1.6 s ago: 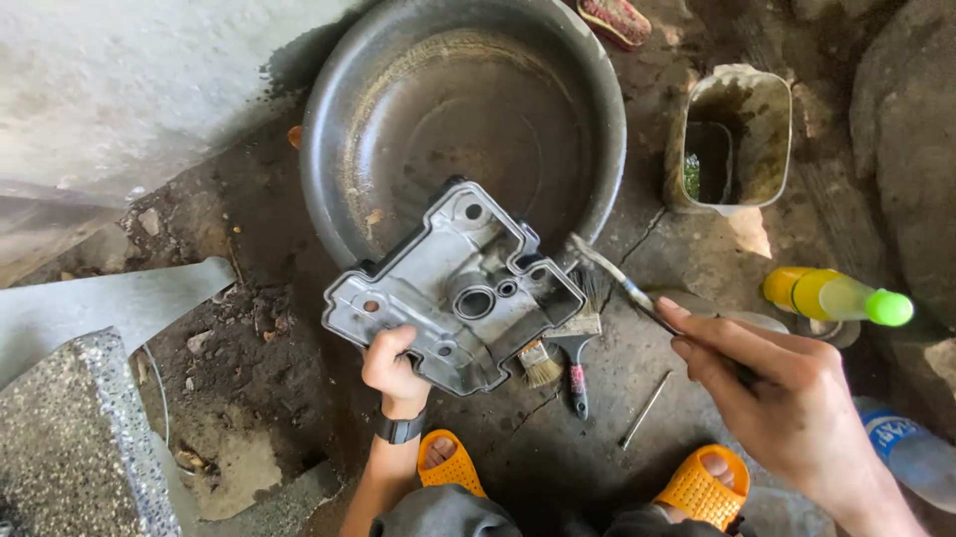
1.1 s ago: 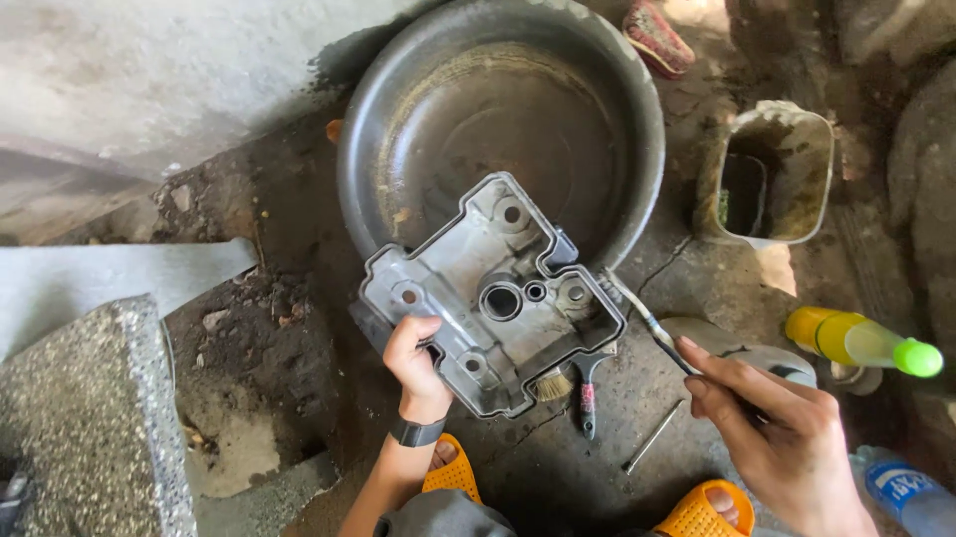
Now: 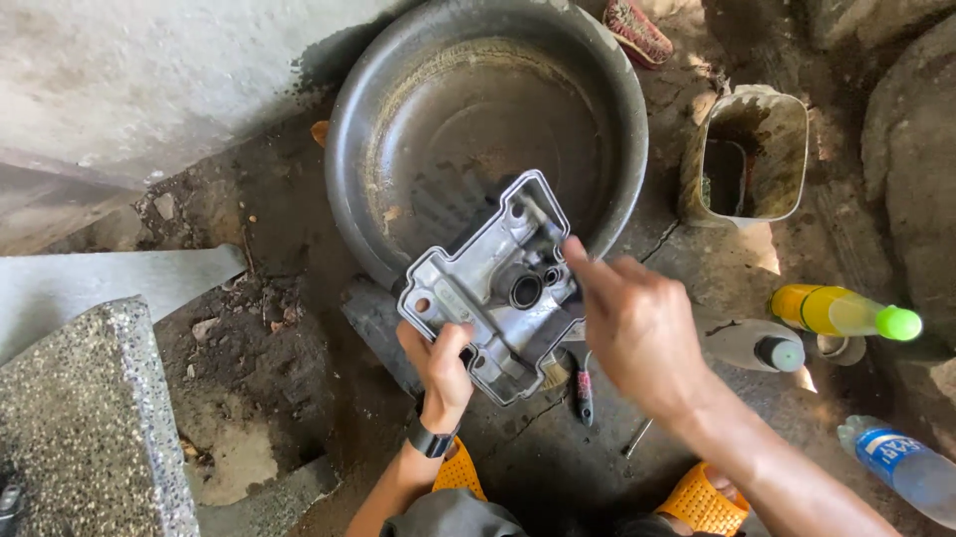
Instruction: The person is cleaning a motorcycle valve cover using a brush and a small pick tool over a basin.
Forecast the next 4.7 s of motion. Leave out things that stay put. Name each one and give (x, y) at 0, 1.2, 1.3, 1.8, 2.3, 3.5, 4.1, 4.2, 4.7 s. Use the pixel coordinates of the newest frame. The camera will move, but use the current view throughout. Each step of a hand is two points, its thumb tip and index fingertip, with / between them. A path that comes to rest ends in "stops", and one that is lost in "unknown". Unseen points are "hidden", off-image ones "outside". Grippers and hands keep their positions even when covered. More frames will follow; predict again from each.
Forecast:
metal motorcycle valve cover: (500, 288) (502, 294) (497, 292) (514, 257) (498, 276) (431, 202) (440, 217) (441, 213) (462, 206)
white and blue toothbrush: hidden (639, 284) (649, 271) (683, 181) (591, 145) (733, 178) (567, 282) (565, 280) (572, 285)
left hand: (456, 323)/(437, 303) (449, 311)/(450, 302) (445, 310)/(446, 295) (502, 281)/(478, 275) (515, 226)/(477, 170) (453, 253)/(451, 237) (435, 263)/(382, 258) (438, 264)/(388, 257) (451, 257)/(417, 247)
right hand: (594, 287)/(562, 255) (660, 337)/(657, 296) (668, 329)/(666, 295) (603, 267)/(618, 228) (579, 209)/(588, 221) (766, 190)/(769, 189) (593, 321)/(585, 292) (589, 315)/(582, 289) (590, 322)/(582, 297)

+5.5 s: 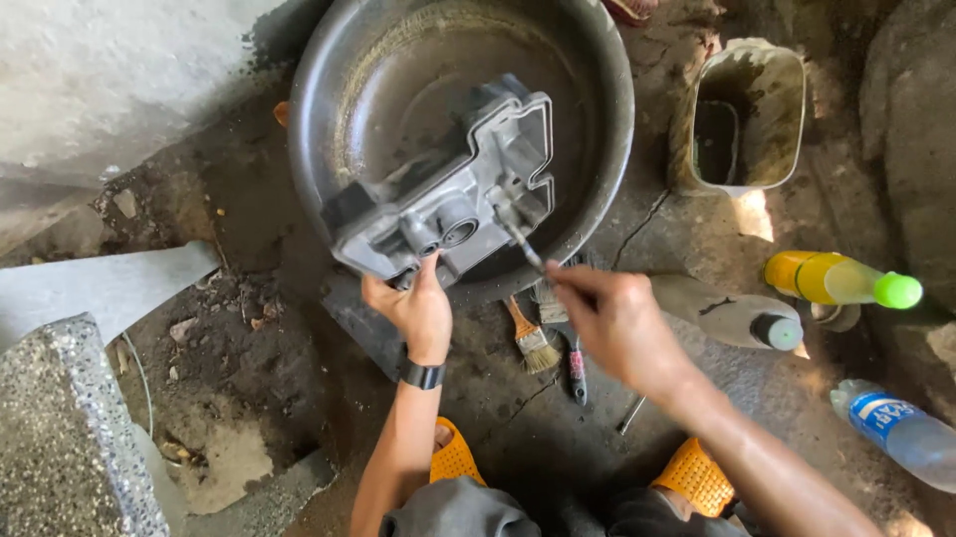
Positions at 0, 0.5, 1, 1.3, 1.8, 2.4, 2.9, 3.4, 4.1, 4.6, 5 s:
metal motorcycle valve cover: (445, 194) (446, 193) (450, 192) (390, 185) (363, 213) (501, 203) (497, 187) (507, 179) (498, 184) (496, 192) (467, 179)
white and blue toothbrush: (538, 263) (532, 264) (532, 262) (607, 309) (620, 358) (561, 253) (558, 246) (555, 253) (558, 253) (569, 263) (571, 255)
left hand: (429, 245)/(401, 242) (428, 243)/(403, 243) (430, 244)/(398, 238) (397, 240)/(361, 238) (387, 264)/(363, 245) (428, 275)/(404, 263) (427, 274)/(408, 256) (435, 255)/(419, 241) (441, 250)/(419, 234) (436, 243)/(412, 234) (428, 234)/(419, 231)
right hand: (564, 296)/(555, 272) (559, 295)/(554, 272) (561, 299)/(552, 274) (640, 368)/(629, 323) (660, 399)/(655, 352) (587, 303)/(561, 266) (594, 294)/(565, 260) (614, 292)/(569, 247) (617, 291)/(578, 245) (609, 315)/(573, 263) (601, 300)/(583, 258)

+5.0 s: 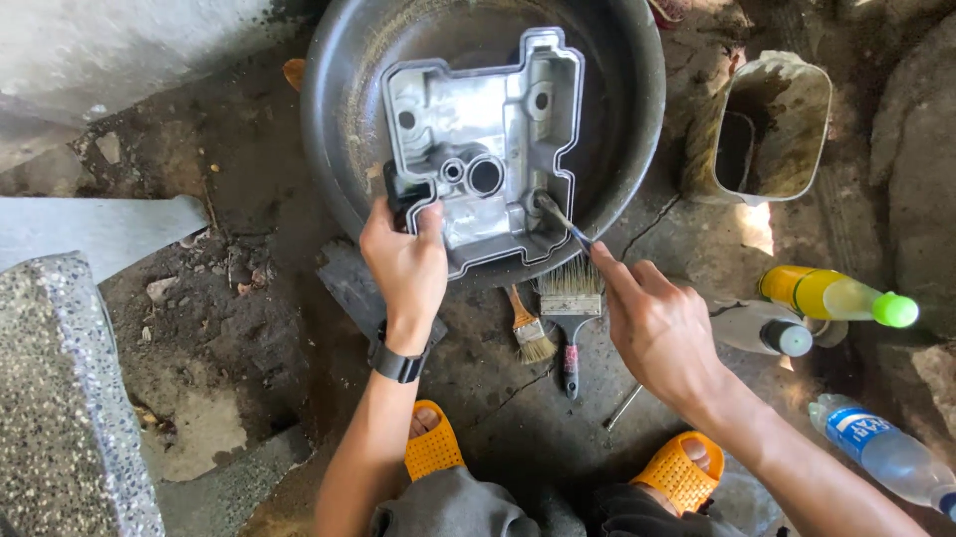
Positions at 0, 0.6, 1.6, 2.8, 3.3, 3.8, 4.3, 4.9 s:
metal motorcycle valve cover: (482, 152) (519, 176) (505, 138) (565, 139) (558, 130) (534, 130) (527, 122) (465, 157)
white and blue toothbrush: (583, 240) (642, 133) (562, 264) (567, 258) (563, 249) (528, 259) (543, 228) (626, 241)
left hand: (436, 206)/(427, 202) (439, 188)/(423, 158) (455, 184)/(449, 152) (512, 178)/(498, 151) (503, 177)/(490, 152) (475, 176)/(471, 154) (473, 176)/(467, 149) (412, 195)/(392, 172)
right hand: (609, 288)/(596, 244) (599, 181)/(601, 190) (605, 308)/(592, 251) (607, 319)/(576, 263) (616, 312)/(572, 255) (572, 310)/(546, 256) (571, 277)/(550, 239) (647, 292)/(640, 254)

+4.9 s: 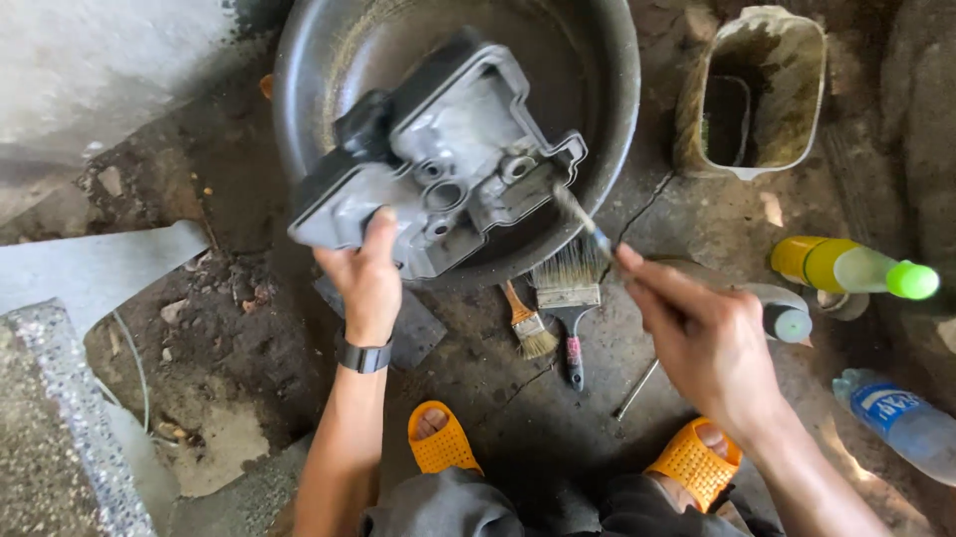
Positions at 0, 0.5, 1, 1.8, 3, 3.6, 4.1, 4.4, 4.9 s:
metal motorcycle valve cover: (436, 169) (436, 203) (475, 196) (471, 195) (455, 184) (471, 201) (507, 141) (488, 149) (444, 166)
white and blue toothbrush: (602, 242) (547, 262) (536, 254) (546, 244) (536, 242) (567, 135) (586, 163) (571, 182) (747, 114)
left hand: (387, 211)/(365, 190) (388, 243)/(370, 236) (424, 242)/(409, 235) (429, 241)/(417, 234) (411, 214)/(398, 202) (419, 215)/(405, 191) (435, 216)/(390, 150) (476, 218)/(455, 197) (383, 212)/(384, 195)
right hand: (627, 292)/(617, 253) (577, 315)/(557, 275) (605, 289)/(566, 233) (579, 281)/(558, 252) (568, 272)/(555, 249) (553, 194)/(561, 169) (561, 170)/(566, 195) (552, 182)/(547, 202) (773, 147)/(775, 142)

